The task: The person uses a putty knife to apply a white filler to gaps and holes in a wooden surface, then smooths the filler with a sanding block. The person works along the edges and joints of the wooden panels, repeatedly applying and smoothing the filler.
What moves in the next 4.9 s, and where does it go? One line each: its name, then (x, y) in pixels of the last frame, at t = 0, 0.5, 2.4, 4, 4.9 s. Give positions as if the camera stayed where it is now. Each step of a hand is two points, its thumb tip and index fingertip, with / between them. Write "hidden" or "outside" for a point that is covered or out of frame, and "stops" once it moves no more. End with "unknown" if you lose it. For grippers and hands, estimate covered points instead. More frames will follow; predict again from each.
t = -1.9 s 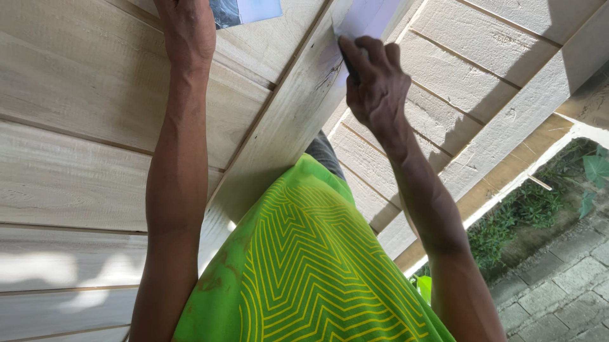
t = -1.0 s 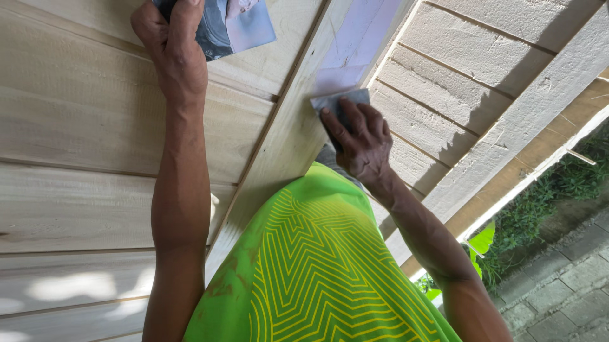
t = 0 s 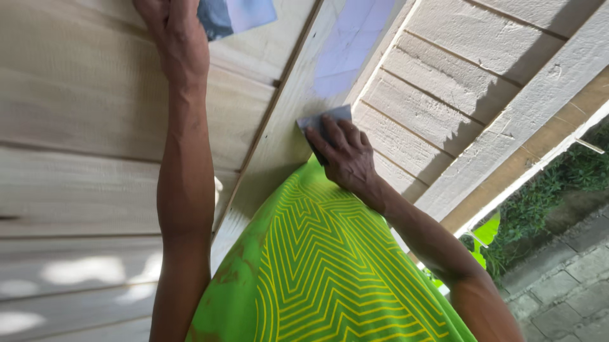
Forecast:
wide metal scraper with filler blob: (231, 13) hidden (236, 7) (292, 200) (359, 64)
small metal putty scraper: (324, 126) (372, 36) (330, 128) outside outside
right hand: (321, 142)/(313, 123) (388, 53)/(373, 35) (324, 153)/(314, 132) outside outside

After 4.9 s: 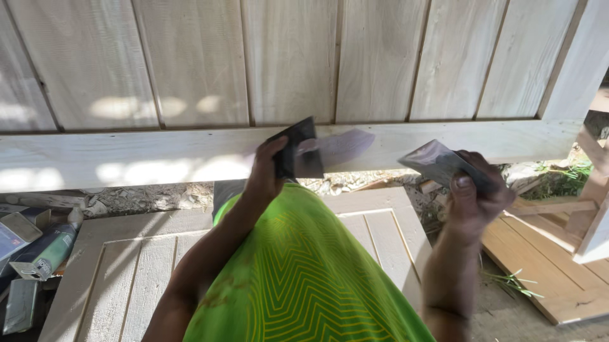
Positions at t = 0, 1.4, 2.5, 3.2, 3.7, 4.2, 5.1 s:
wide metal scraper with filler blob: (297, 150) (280, 115) (373, 134) (368, 45) (277, 4) (310, 50) (371, 136)
small metal putty scraper: (443, 165) (354, 168) (452, 126) (550, 55) outside outside outside
left hand: (287, 155)/(286, 143) (257, 120)/(266, 110) (362, 132)/(365, 126) (346, 27)/(349, 52) outside/(251, 14) (285, 38)/(295, 56) (347, 143)/(363, 139)
right hand: (453, 181)/(458, 169) (363, 176)/(367, 163) (464, 130)/(471, 119) (549, 60)/(554, 47) outside outside outside

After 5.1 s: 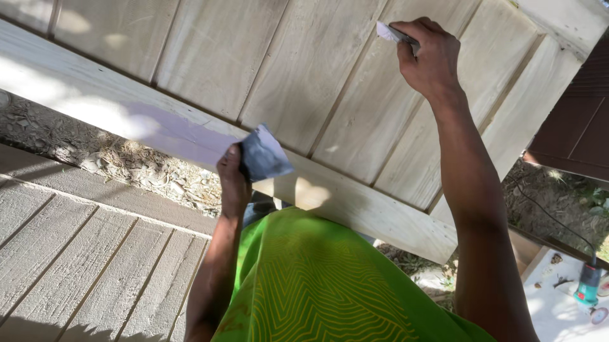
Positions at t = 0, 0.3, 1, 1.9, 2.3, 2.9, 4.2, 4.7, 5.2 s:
wide metal scraper with filler blob: (263, 155) (186, 70) (303, 115) (305, 164) (320, 173) (309, 195) (399, 232) (383, 229) (385, 228)
small metal putty scraper: (398, 35) outside (330, 97) (346, 179) (371, 177) (346, 225) (453, 255) (447, 244) (459, 241)
left hand: (232, 148)/(254, 155) (142, 59)/(170, 62) (282, 98)/(296, 99) (282, 153)/(295, 150) (302, 160)/(312, 157) (302, 177)/(310, 176) (390, 217)/(390, 224) (375, 219)/(378, 221) (379, 216)/(380, 222)
right hand: (407, 43)/(396, 28) outside (337, 108)/(335, 95) (349, 187)/(349, 168) (365, 201)/(376, 182) (348, 223)/(358, 220) (444, 260)/(446, 251) (439, 249)/(440, 239) (450, 249)/(453, 236)

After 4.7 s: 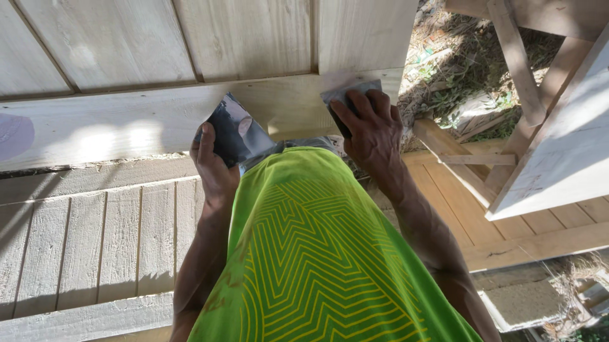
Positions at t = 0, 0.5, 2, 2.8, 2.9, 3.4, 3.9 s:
wide metal scraper with filler blob: (235, 131) (234, 130) (244, 128) (250, 115) (250, 119) (250, 117) (379, 108)
small metal putty scraper: (350, 103) (374, 88) (394, 90) (446, 98) (434, 90) (482, 115) (418, 162)
left hand: (205, 126)/(225, 122) (202, 121)/(226, 122) (220, 121)/(231, 120) (224, 116)/(235, 111) (228, 108)/(237, 101) (229, 116)/(242, 116) (363, 95)/(379, 79)
right hand: (342, 117)/(334, 102) (364, 106)/(358, 86) (403, 91)/(390, 79) (451, 100)/(441, 101) (441, 85)/(435, 73) (496, 119)/(485, 107) (416, 181)/(419, 173)

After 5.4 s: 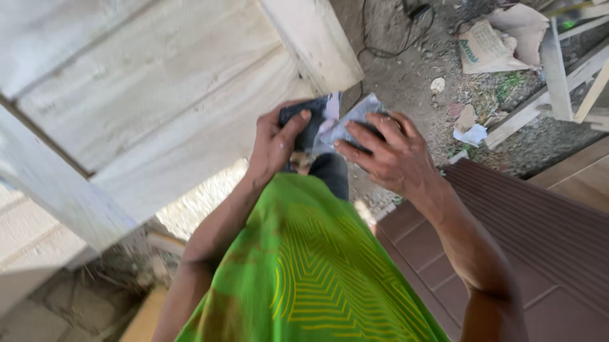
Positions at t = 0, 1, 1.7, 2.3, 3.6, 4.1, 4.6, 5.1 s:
wide metal scraper with filler blob: (312, 122) (294, 187) (294, 176) (306, 160) (262, 171) (255, 177) (254, 172) (259, 175)
small metal putty scraper: (354, 125) (308, 83) (309, 91) (312, 64) (312, 78) (294, 110) (292, 50) (292, 61)
left hand: (304, 115)/(312, 108) (288, 201)/(284, 195) (290, 191)/(288, 185) (302, 175)/(295, 166) (255, 185)/(255, 180) (249, 192)/(248, 184) stops
right hand: (361, 153)/(341, 145) (327, 85)/(315, 100) (336, 96)/(319, 106) (338, 56)/(318, 78) (331, 97)/(307, 95) (308, 116)/(288, 110) (324, 53)/(294, 70) (302, 64)/(281, 65)

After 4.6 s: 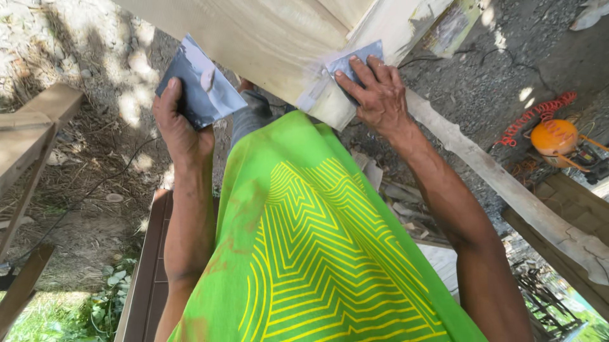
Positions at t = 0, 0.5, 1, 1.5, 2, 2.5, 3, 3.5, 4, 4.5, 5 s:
wide metal scraper with filler blob: (200, 84) (200, 92) (193, 84) (198, 81) (222, 113) (286, 174) (283, 179) (357, 116) (424, 58) (442, 73) (408, 108)
small metal putty scraper: (356, 66) (347, 74) (366, 69) (355, 97) (384, 74) (357, 105) (326, 123) (401, 135) (514, 38) outside outside
left hand: (173, 87)/(178, 80) (174, 89)/(180, 85) (167, 79)/(175, 72) (169, 76)/(179, 66) (196, 120)/(201, 115) (274, 184)/(272, 172) (270, 191)/(268, 178) (345, 114)/(344, 97) (419, 54)/(416, 44) (433, 83)/(424, 69) (397, 116)/(390, 103)
right hand: (362, 101)/(339, 78) (348, 85)/(340, 61) (364, 80)/(358, 62) (363, 115)/(338, 100) (387, 89)/(372, 67) (367, 119)/(344, 113) (328, 144)/(313, 135) (399, 138)/(400, 126) (518, 54)/(504, 52) outside outside

